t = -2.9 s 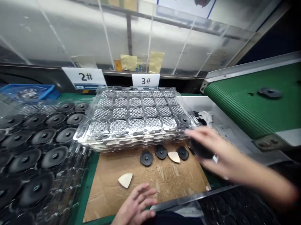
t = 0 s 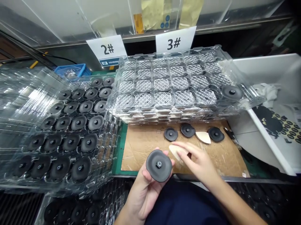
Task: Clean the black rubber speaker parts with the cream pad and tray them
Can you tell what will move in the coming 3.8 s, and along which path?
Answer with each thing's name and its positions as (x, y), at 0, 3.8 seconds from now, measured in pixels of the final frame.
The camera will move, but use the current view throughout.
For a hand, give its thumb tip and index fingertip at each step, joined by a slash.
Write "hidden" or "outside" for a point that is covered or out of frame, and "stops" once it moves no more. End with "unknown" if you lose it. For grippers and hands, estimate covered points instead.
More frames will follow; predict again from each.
cream wedge-shaped pad: (177, 152) (121, 212)
right hand: (177, 152)/(170, 145) (143, 198)/(131, 193)

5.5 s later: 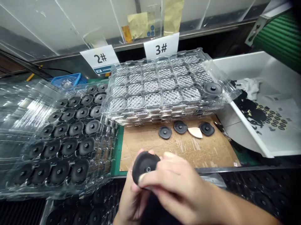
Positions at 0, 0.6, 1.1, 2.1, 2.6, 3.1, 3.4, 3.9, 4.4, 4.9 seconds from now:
black rubber speaker part: hidden (138, 172) (142, 167) (145, 163) (157, 174) (154, 180) (147, 180) (156, 169) (167, 165) (184, 87)
cream wedge-shaped pad: (142, 179) (159, 154) (130, 176) (149, 176) (156, 154) (146, 155) (142, 156) (145, 152) stops
right hand: (155, 181)/(142, 178) (157, 154)/(150, 151) (147, 183)/(129, 185) (146, 170)/(135, 169) (165, 173)/(154, 163) (144, 165)/(134, 167) (142, 152)/(137, 153) (164, 158)/(159, 144) (181, 171)/(175, 171) (199, 148)/(192, 150)

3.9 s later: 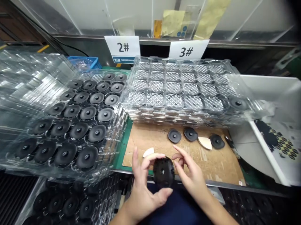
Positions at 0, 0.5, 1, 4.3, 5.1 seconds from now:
black rubber speaker part: (164, 173) (178, 170) (213, 96) (216, 101) (216, 101)
black rubber speaker part: hidden outside outside (215, 167) (204, 165)
left hand: (164, 187)/(137, 145) (175, 168)/(178, 165) (228, 96)/(224, 95) unknown
right hand: (178, 163)/(175, 148) (204, 182)/(191, 180) (209, 160)/(200, 161) (217, 172)/(212, 153) (205, 170)/(199, 152)

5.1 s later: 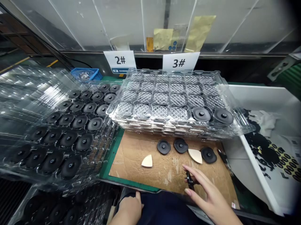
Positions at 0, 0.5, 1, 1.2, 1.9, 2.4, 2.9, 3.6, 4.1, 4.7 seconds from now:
black rubber speaker part: (190, 181) (165, 189) (129, 173) (117, 169) (128, 177) (161, 180) (182, 183) (171, 182) (148, 177) (131, 164)
cream wedge-shaped pad: (147, 161) (147, 161) (148, 161) (146, 166) (160, 165) (167, 172) (167, 172) (167, 172) (167, 172) (151, 175)
right hand: (187, 188)/(183, 167) (173, 182)/(160, 174) (146, 167)/(146, 158) (143, 166)/(141, 161) (158, 165)/(156, 159) (188, 196)/(184, 188) (207, 201)/(206, 197) (191, 197)/(191, 195) (179, 177)/(175, 174) (156, 175)/(152, 170)

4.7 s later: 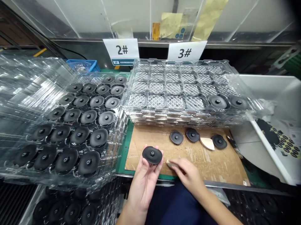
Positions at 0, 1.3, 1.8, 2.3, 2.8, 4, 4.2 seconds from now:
black rubber speaker part: (152, 155) (195, 170) (192, 172) (189, 174) (175, 161) (195, 168) (195, 167)
cream wedge-shaped pad: (169, 164) (214, 170) (194, 166) (185, 164) (189, 149) (206, 184) (214, 166)
left hand: (146, 158)/(147, 145) (195, 171)/(185, 152) unknown
right hand: (176, 163)/(171, 159) (224, 175)/(210, 169) (220, 171)/(206, 170) (186, 169)/(180, 158) (192, 153)/(185, 145) (225, 190)/(215, 176) (224, 179)/(213, 169)

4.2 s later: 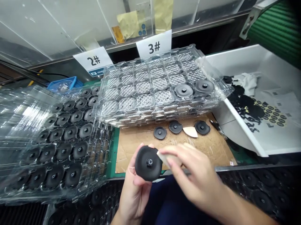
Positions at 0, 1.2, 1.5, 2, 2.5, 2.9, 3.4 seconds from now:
black rubber speaker part: (149, 163) (151, 154) (143, 156) (139, 170) (147, 173) (157, 177) hidden
cream wedge-shaped pad: (166, 159) (161, 161) (175, 157) (135, 166) (162, 163) (176, 162) hidden
left hand: (143, 172)/(141, 147) (144, 160)/(143, 139) (134, 163)/(139, 142) (137, 168)/(139, 153) (138, 173)/(148, 154) (143, 178)/(158, 158) unknown
right hand: (170, 170)/(159, 163) (171, 161)/(160, 156) (176, 153)/(172, 151) (137, 172)/(127, 168) (165, 165)/(150, 162) (177, 160)/(172, 157) (165, 173)/(152, 170)

